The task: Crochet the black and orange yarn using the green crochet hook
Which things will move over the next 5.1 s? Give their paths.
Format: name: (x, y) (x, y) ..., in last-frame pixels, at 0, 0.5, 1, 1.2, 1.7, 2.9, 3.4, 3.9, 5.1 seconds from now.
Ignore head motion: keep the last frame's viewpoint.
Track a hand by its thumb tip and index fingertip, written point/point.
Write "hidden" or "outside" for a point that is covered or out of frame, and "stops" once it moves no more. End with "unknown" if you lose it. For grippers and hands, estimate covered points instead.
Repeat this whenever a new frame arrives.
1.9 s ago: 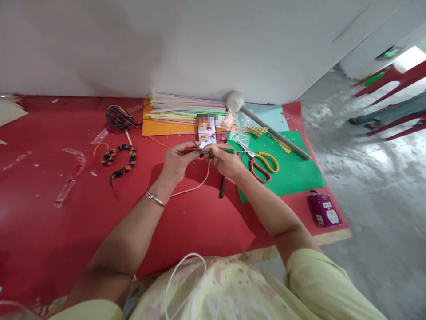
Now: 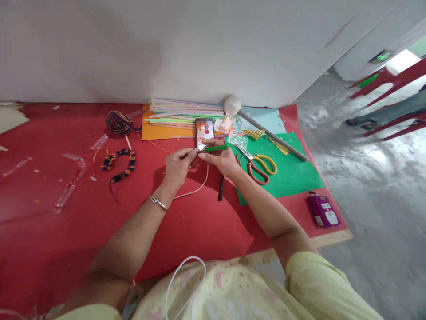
green crochet hook: (216, 148) (214, 147) (217, 150) (218, 152) (220, 155) (217, 151) (220, 150) (215, 150) (221, 157)
left hand: (198, 150)/(198, 151) (196, 149)/(195, 150) (199, 151)/(199, 152) (200, 152)/(200, 154) (202, 153)/(200, 157) (198, 151)/(197, 154) (197, 151)/(197, 155) (197, 151)/(196, 154) (195, 149)/(193, 143)
right hand: (200, 156)/(202, 144) (204, 156)/(203, 145) (204, 155)/(207, 147) (205, 156)/(208, 147) (208, 159)/(205, 153) (203, 157)/(205, 148) (205, 150)/(205, 149) (204, 158)/(209, 152) (205, 147)/(200, 149)

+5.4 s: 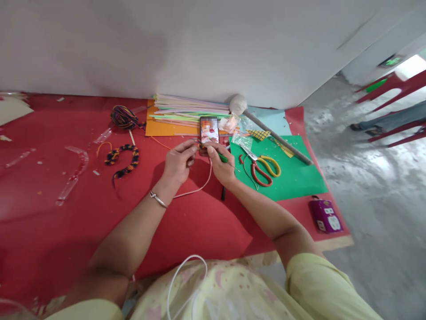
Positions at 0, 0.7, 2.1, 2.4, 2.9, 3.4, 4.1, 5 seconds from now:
green crochet hook: (223, 157) (225, 153) (219, 151) (220, 152) (231, 154) (228, 158) (232, 152) (232, 150)
right hand: (208, 148)/(203, 146) (213, 144)/(204, 148) (214, 140)/(210, 149) (215, 142)/(209, 151) (215, 144)/(206, 150) (212, 148)/(204, 152) (216, 142)/(208, 148) (215, 141)/(208, 149)

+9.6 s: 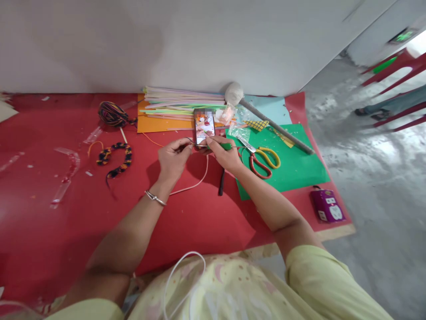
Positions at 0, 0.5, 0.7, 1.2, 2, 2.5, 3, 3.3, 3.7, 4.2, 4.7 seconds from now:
green crochet hook: (225, 146) (220, 150) (212, 160) (209, 164) (211, 164) (209, 166) (217, 168) (219, 156) (223, 152) (227, 149) (225, 144)
small black and orange crochet piece: (202, 148) (198, 145) (192, 144) (190, 145) (192, 144) (191, 142) (191, 143) (192, 146) (193, 148) stops
right hand: (206, 137)/(201, 146) (203, 141)/(196, 147) (197, 149)/(192, 149) (194, 155)/(187, 148) (196, 155)/(189, 146) (194, 158)/(187, 149) (196, 161)/(190, 151) (202, 159)/(194, 148) (204, 154)/(197, 150) (208, 148)/(201, 151) (211, 141)/(202, 145)

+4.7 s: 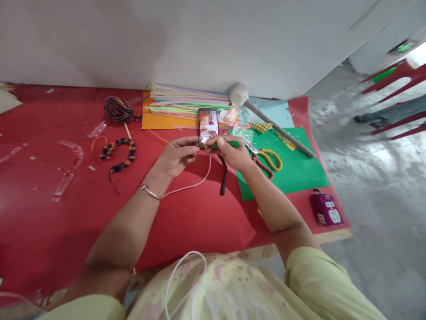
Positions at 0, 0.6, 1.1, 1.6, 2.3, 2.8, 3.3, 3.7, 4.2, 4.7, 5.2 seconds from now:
green crochet hook: (231, 144) (230, 146) (229, 146) (229, 146) (230, 143) (231, 144) (232, 148) (232, 151) (231, 155) (231, 146) (230, 147)
small black and orange crochet piece: (202, 147) (200, 147) (201, 149) (203, 145) (204, 146) (203, 149) (200, 151) (196, 156) (193, 158) (197, 157) (201, 148)
left hand: (199, 150)/(199, 140) (198, 146)/(198, 140) (197, 147)/(197, 143) (199, 143)/(197, 139) (201, 149)/(198, 140) (200, 151)/(200, 144) (196, 153)/(199, 145) (192, 157)/(198, 149) (192, 157)/(196, 150) (197, 157)/(199, 149) (201, 150)/(200, 138)
right hand: (217, 140)/(208, 144) (216, 143)/(207, 144) (215, 144)/(205, 146) (213, 144)/(205, 143) (221, 135)/(209, 142) (221, 143)/(208, 144) (217, 154)/(208, 148) (215, 162)/(206, 154) (211, 163)/(204, 157) (216, 143)/(207, 151) (219, 139)/(212, 145)

